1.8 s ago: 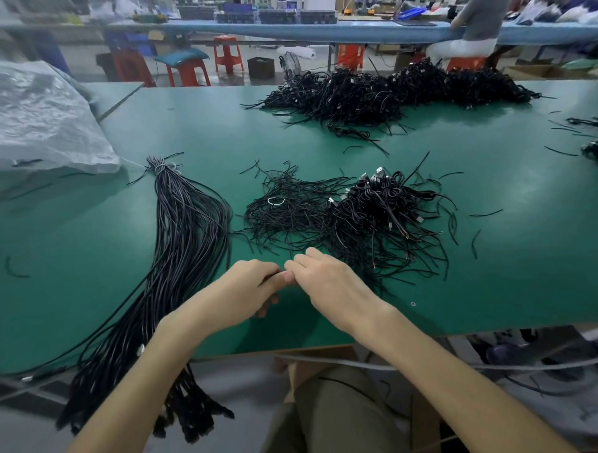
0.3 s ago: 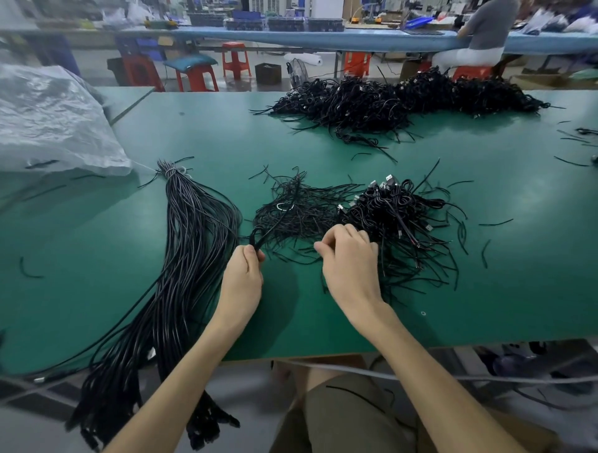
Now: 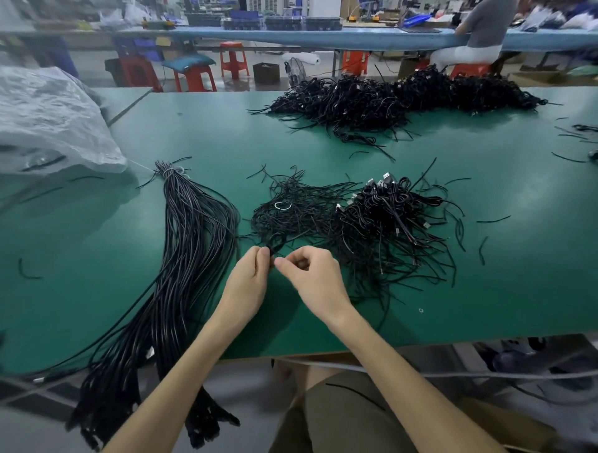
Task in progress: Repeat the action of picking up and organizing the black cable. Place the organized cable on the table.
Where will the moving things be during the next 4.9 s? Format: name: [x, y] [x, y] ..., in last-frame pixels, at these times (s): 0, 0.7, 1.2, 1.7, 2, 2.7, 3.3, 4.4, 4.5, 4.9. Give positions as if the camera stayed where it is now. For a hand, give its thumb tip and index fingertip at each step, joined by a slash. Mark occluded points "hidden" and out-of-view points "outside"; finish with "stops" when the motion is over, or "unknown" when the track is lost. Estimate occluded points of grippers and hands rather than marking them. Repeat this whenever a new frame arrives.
black USB cable: [274, 248] [281, 251] [299, 264] [305, 260] [298, 275] [323, 268] [336, 239] [310, 289] [308, 290] [319, 267]
black twist tie: [278, 262] [277, 266] [286, 276] [299, 273] [299, 275] hidden hidden hidden hidden [318, 268]
left hand: [264, 247]/[266, 272] [269, 246]/[266, 275] [286, 251]/[302, 274] [290, 255]/[291, 289] [290, 262]/[304, 265] [313, 269]/[314, 258] [328, 228]/[312, 254] [325, 258]/[299, 294] [324, 262]/[295, 293] [308, 250]/[306, 278]
right hand: [276, 260]/[283, 267] [276, 270]/[285, 269] [286, 278]/[286, 259] [305, 269]/[316, 284] [309, 274]/[321, 286] [312, 272]/[311, 284] [328, 250]/[330, 270] [327, 276]/[332, 288] [325, 280]/[331, 288] [327, 274]/[334, 257]

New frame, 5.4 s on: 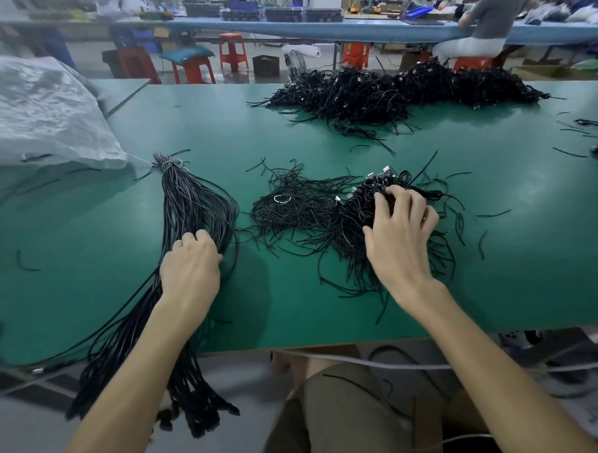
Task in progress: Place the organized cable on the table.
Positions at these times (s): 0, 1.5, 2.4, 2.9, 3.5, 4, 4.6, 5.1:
black USB cable: hidden [286, 291] [270, 261] [280, 293] [310, 290] [288, 261] [290, 244] [301, 261]
left hand: [217, 253]/[201, 250] [287, 272]/[271, 300] [238, 241]/[249, 259] [258, 228]/[264, 246] [310, 268]/[287, 330] [274, 231]/[314, 228] [285, 241]/[307, 235] [309, 265]/[307, 295]
right hand: [371, 228]/[385, 200] [295, 283]/[301, 290] [298, 278]/[299, 294] [285, 300]/[295, 320] [307, 275]/[346, 304] [302, 258]/[305, 302] [306, 238]/[299, 273] [322, 217]/[329, 261]

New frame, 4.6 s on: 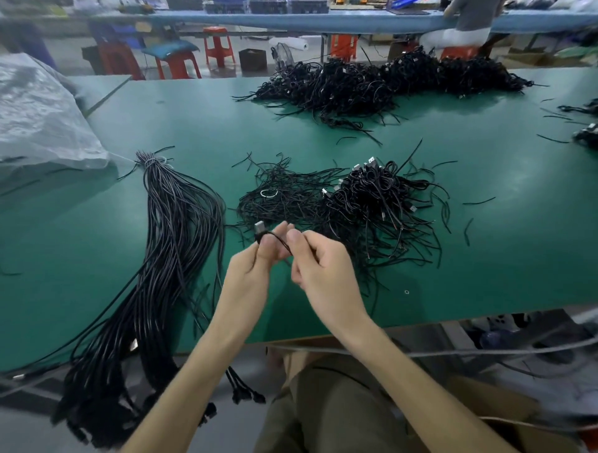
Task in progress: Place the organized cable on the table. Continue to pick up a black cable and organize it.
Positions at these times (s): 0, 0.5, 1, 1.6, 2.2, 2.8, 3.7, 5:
black USB cable: [274, 237] [286, 254] [249, 248] [282, 255] [269, 274] [274, 259] [257, 238] [263, 244]
left hand: [269, 234]/[291, 228] [294, 258]/[293, 288] [230, 215]/[243, 230] [283, 259]/[297, 271] [282, 269]/[270, 288] [275, 251]/[260, 275] [246, 237]/[249, 264] [249, 230]/[258, 265]
right hand: [290, 231]/[283, 266] [306, 209]/[315, 253] [264, 252]/[285, 262] [285, 276]/[272, 251] [299, 282]/[289, 282] [283, 259]/[276, 251] [291, 215]/[296, 218] [284, 224]/[291, 232]

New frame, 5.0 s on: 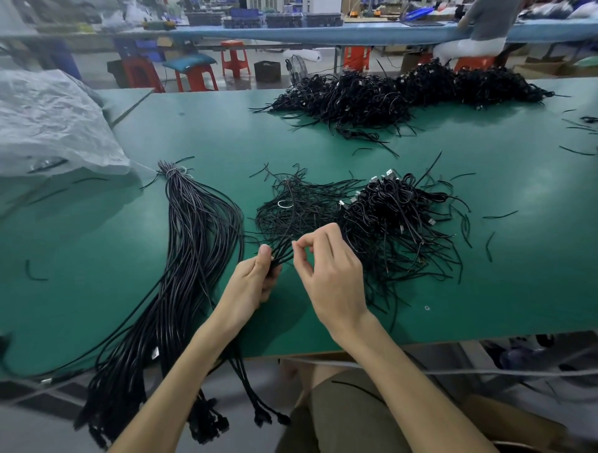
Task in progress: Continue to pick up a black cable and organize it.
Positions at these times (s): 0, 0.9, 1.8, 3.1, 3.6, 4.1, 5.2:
black USB cable: [281, 256] [281, 259] [285, 264] [273, 256] [291, 248] [312, 219] [289, 291]
black twist tie: [292, 242] [274, 271] [274, 277] [270, 266] hidden hidden hidden
left hand: [268, 242]/[276, 276] [271, 250]/[267, 281] [275, 258]/[266, 283] [265, 249]/[265, 274] [294, 254]/[300, 237] [304, 225]/[299, 243] [302, 248]/[286, 286]
right hand: [304, 236]/[310, 245] [275, 271]/[292, 252] [273, 279]/[278, 266] [274, 268]/[281, 286] [293, 265]/[307, 281] [316, 241]/[322, 258] [312, 278]/[319, 290]

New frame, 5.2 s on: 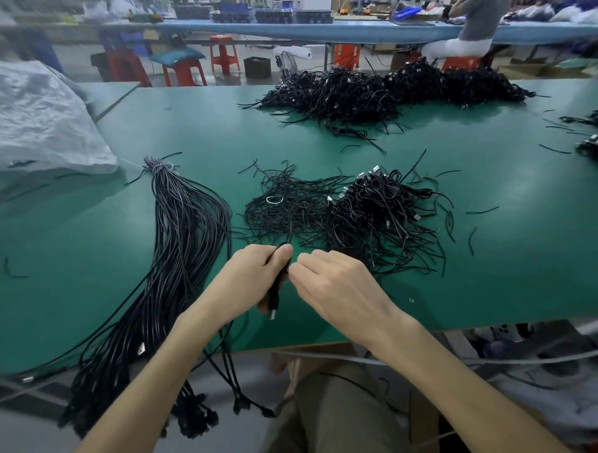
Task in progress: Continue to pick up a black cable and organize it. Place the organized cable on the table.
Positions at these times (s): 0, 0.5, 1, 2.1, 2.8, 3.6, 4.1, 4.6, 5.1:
black USB cable: [277, 285] [295, 272] [390, 189] hidden hidden hidden hidden hidden hidden
black USB cable: hidden hidden hidden [284, 266] [276, 257] [314, 297] [272, 282] [268, 269] [307, 295]
left hand: [290, 243]/[274, 280] [293, 259]/[297, 263] [235, 263]/[219, 275] [269, 269]/[265, 291] [251, 240]/[260, 246] [302, 318]/[294, 354] [230, 224]/[234, 232] [263, 244]/[298, 242] [315, 304]/[318, 326]
right hand: [299, 272]/[306, 283] [312, 262]/[314, 254] [378, 200]/[390, 195] [326, 256]/[324, 217] [295, 271]/[291, 298] [315, 266]/[343, 300] [291, 277]/[311, 317] [280, 282]/[279, 289] [305, 247]/[307, 264]

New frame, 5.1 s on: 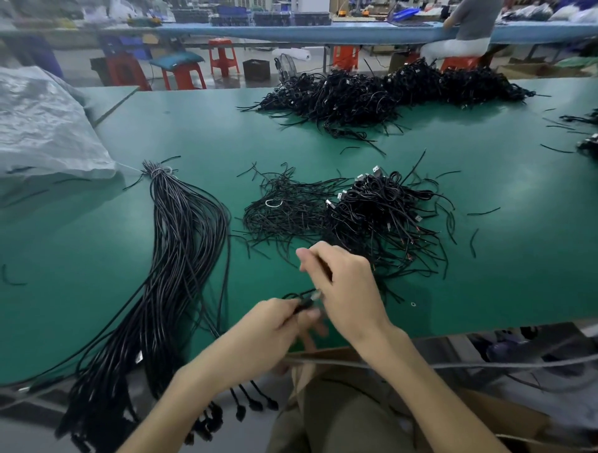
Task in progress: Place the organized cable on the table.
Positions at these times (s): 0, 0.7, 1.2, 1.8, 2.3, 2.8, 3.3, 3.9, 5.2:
black USB cable: [306, 301] [272, 280] [285, 292] [293, 291] [301, 289] [292, 282] [292, 299] [282, 271] [245, 238]
left hand: [315, 309]/[318, 332] [265, 248]/[289, 262] [288, 260]/[312, 285] [306, 281]/[309, 314] [298, 298]/[297, 306] [293, 286]/[297, 289] [294, 291]/[279, 286] [280, 267]/[268, 289] [234, 238]/[240, 256]
right hand: [304, 251]/[307, 269] [279, 291]/[295, 272] [279, 301]/[271, 269] [303, 308]/[282, 274] [297, 302]/[288, 275] [301, 297]/[290, 280] [316, 310]/[295, 304] [296, 276]/[288, 275] [278, 241]/[298, 238]

